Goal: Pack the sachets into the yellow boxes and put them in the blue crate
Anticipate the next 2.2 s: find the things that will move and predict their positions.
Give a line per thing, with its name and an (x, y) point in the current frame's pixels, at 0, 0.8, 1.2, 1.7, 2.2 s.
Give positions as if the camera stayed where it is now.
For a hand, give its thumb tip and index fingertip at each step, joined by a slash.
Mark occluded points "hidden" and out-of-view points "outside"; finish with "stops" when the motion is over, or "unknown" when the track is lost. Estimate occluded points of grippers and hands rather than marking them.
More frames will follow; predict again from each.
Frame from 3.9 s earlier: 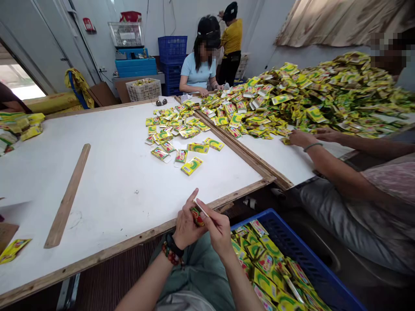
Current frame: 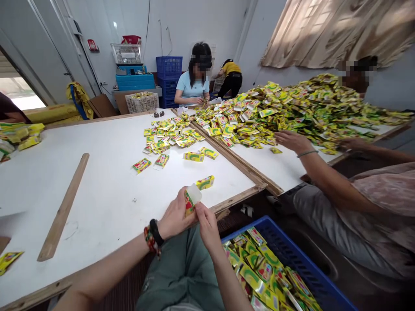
small yellow box: (191, 200) (188, 217) (190, 219) (211, 242) hidden
small yellow box: (205, 183) (205, 183) (205, 183) (205, 183) (196, 206)
left hand: (194, 209)/(189, 187) (197, 225)/(185, 208) (198, 225)/(188, 207) (205, 231)/(200, 208) (196, 192)/(196, 194)
right hand: (195, 204)/(185, 201) (189, 225)/(185, 212) (192, 213)/(188, 204) (214, 231)/(206, 220) (201, 216)/(202, 196)

